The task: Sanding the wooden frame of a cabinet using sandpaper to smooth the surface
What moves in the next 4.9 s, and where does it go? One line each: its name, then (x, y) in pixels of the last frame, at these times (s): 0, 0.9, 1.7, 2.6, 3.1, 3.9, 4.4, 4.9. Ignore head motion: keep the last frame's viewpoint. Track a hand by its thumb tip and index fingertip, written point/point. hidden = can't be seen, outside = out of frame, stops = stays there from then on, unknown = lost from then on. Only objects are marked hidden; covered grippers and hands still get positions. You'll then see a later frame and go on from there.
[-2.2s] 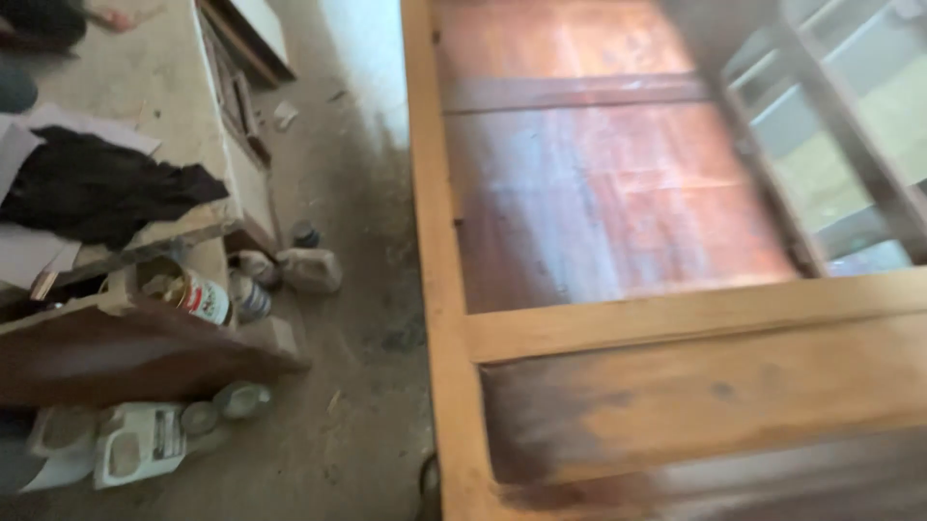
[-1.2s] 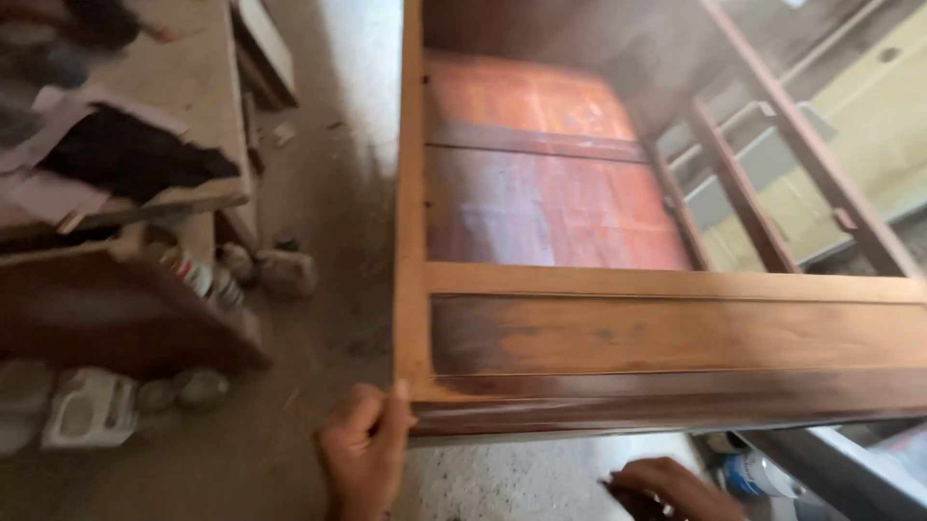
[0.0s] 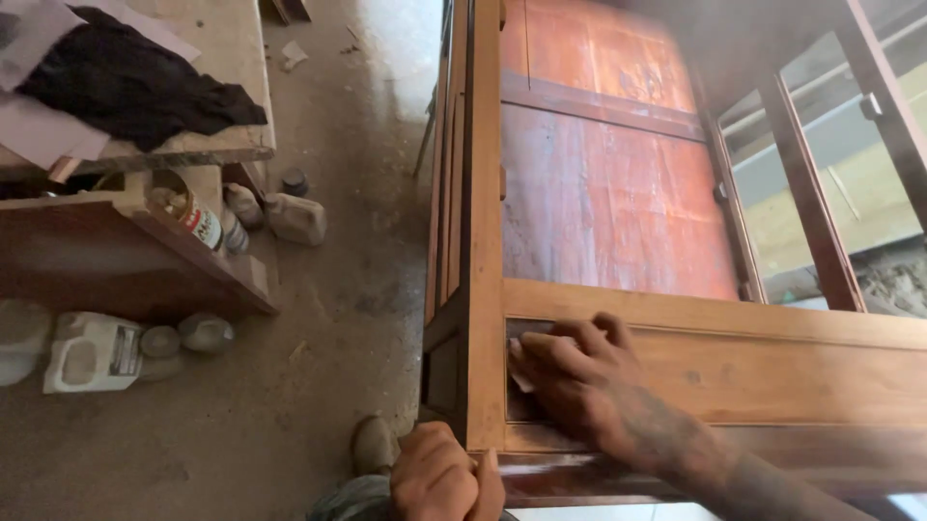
folded piece of sandpaper: (520, 365) (556, 377) (526, 357) (560, 357) (540, 357) (693, 372) (734, 370) (651, 351)
left hand: (495, 445)/(452, 506) (469, 434)/(455, 518) (471, 444)/outside (473, 438)/(454, 515) (468, 443)/outside (469, 444)/outside (461, 442)/(435, 520) (460, 443)/(437, 520)
right hand: (518, 392)/(504, 348) (545, 398)/(543, 365) (536, 373)/(509, 337) (552, 371)/(541, 344) (546, 373)/(527, 338) (685, 375)/(681, 358) (728, 390)/(722, 349) (648, 359)/(638, 343)

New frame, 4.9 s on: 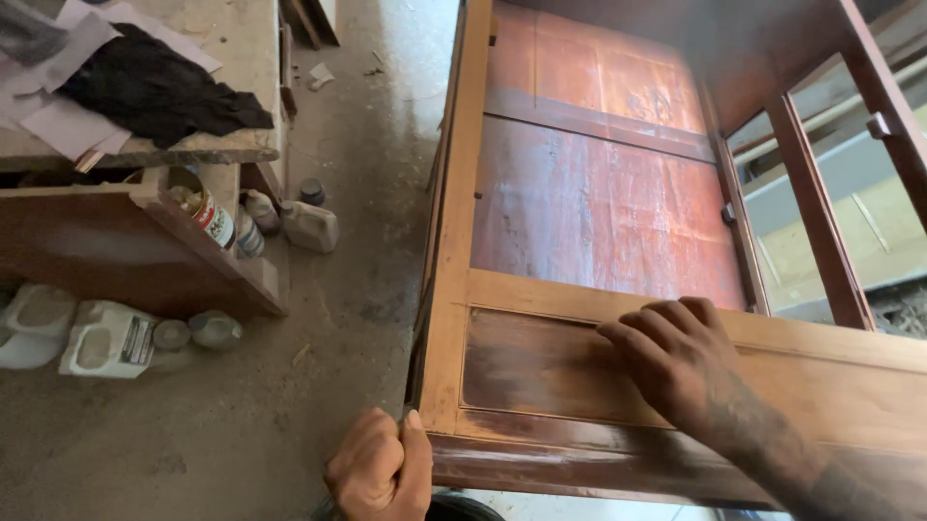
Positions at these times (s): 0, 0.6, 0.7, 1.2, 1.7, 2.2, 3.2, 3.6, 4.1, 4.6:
folded piece of sandpaper: (614, 340) (608, 332) (585, 328) (494, 312) (526, 316) (483, 309) (500, 313) (671, 330) (578, 342) (516, 324)
left hand: (412, 412)/(378, 481) (413, 404)/(382, 479) (414, 401)/(387, 473) (421, 406)/(388, 469) (418, 405)/(386, 471) (414, 404)/(386, 474) (407, 405)/(383, 477) (411, 407)/(384, 477) (420, 414)/(384, 475) (446, 431)/(391, 467)
right hand: (611, 348)/(602, 332) (608, 340)/(597, 324) (588, 337)/(578, 324) (488, 315)/(506, 315) (524, 326)/(530, 319) (483, 328)/(484, 313) (513, 323)/(509, 307) (671, 329)/(679, 369) (574, 388)/(570, 339) (478, 357)/(467, 314)

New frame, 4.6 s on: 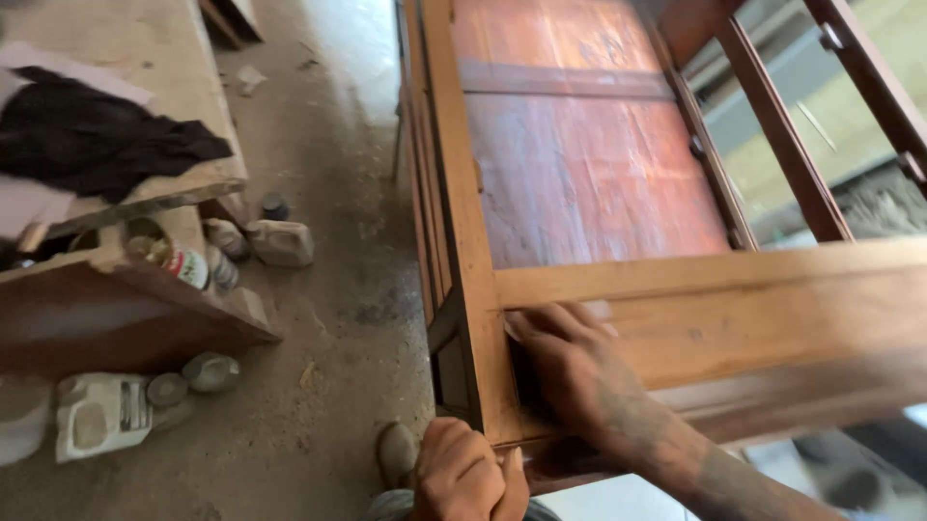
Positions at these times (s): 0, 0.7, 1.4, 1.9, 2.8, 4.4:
folded piece of sandpaper: (558, 321) (671, 331) (625, 325) (558, 322) (654, 322) hidden
left hand: (519, 447)/(477, 498) (530, 470)/(473, 506) (528, 463)/(475, 503) (521, 458)/(478, 497) (523, 468)/(465, 506) (507, 456)/(456, 488)
right hand: (526, 363)/(505, 322) (630, 368)/(623, 333) (629, 346)/(613, 318) (524, 357)/(507, 334) (655, 346)/(641, 316) unknown

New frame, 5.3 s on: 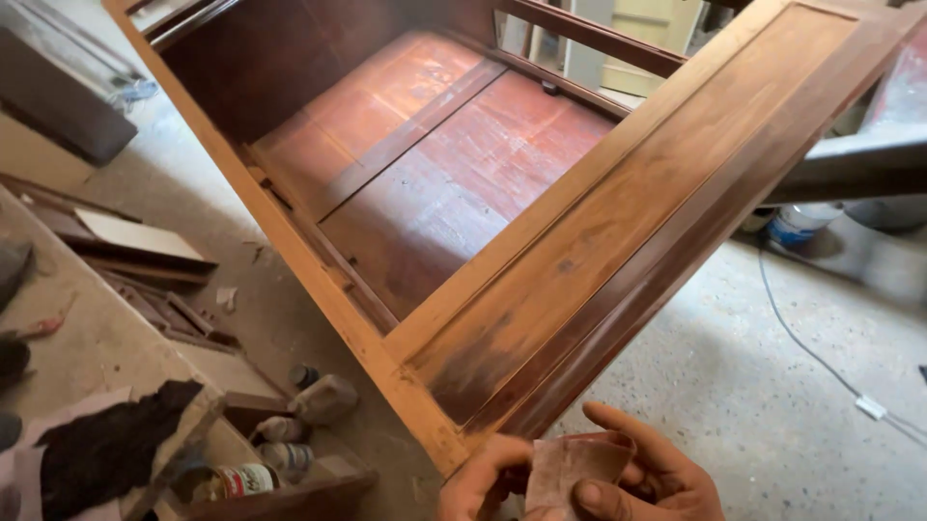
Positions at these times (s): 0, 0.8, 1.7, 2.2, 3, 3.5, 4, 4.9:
folded piece of sandpaper: (577, 470) (455, 337) (455, 346) (449, 345) (601, 197) (604, 197) (466, 320) (615, 181)
left hand: (557, 487)/(557, 468) (427, 351)/(423, 352) (431, 353)/(445, 346) (425, 361)/(439, 351) (591, 216)/(583, 223) (626, 234)/(607, 217) (478, 312)/(461, 335) unknown
right hand: (574, 494)/(578, 409) (666, 359)/(663, 333) (684, 178)/(689, 183) (693, 177)/(700, 186) (687, 182)/(698, 199) (691, 197)/(698, 206) (605, 268)/(587, 249) (611, 185)/(610, 177)

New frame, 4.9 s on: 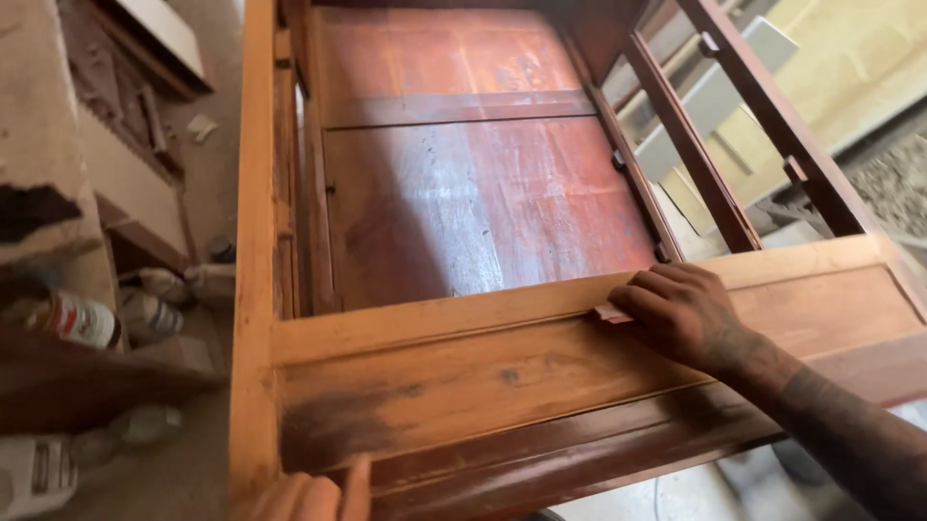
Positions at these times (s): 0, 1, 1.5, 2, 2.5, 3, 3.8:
folded piece of sandpaper: (614, 311) (577, 332) (627, 325) (745, 296) (521, 334) (565, 316) (451, 332)
right hand: (608, 313)/(613, 304) (582, 325)/(597, 323) (620, 318)/(630, 314) (722, 301)/(738, 293) (530, 335)/(531, 325) (552, 331)/(553, 315) (459, 338)/(449, 329)

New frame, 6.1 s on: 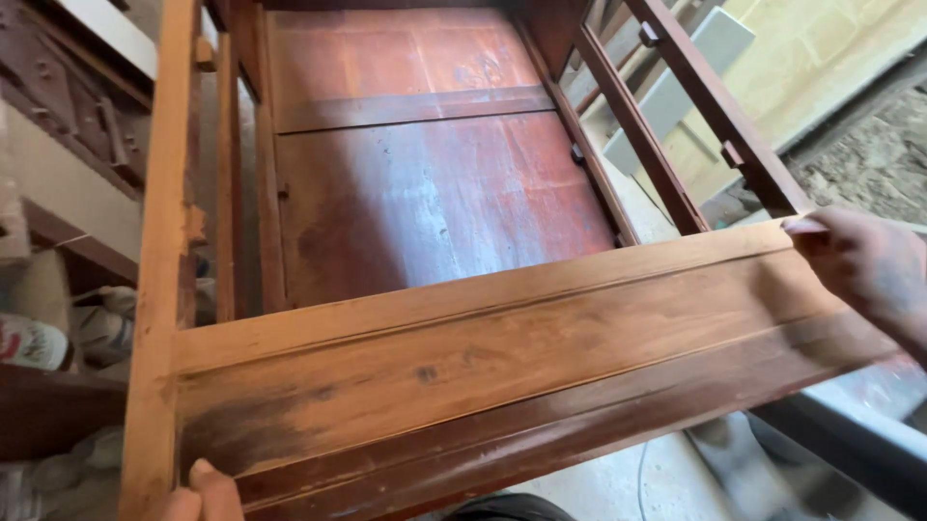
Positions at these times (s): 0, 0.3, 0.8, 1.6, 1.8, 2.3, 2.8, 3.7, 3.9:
folded piece of sandpaper: (804, 227) (550, 332) (293, 447) (223, 401) (211, 410) (188, 453) (228, 367) (192, 389) (200, 391)
right hand: (808, 221)/(832, 233) (555, 297)/(548, 336) (312, 457)/(269, 458) (258, 414)/(205, 403) (248, 430)/(200, 421) (223, 463)/(168, 475) (251, 400)/(210, 401) (213, 407)/(168, 419) (228, 365)/(185, 381)

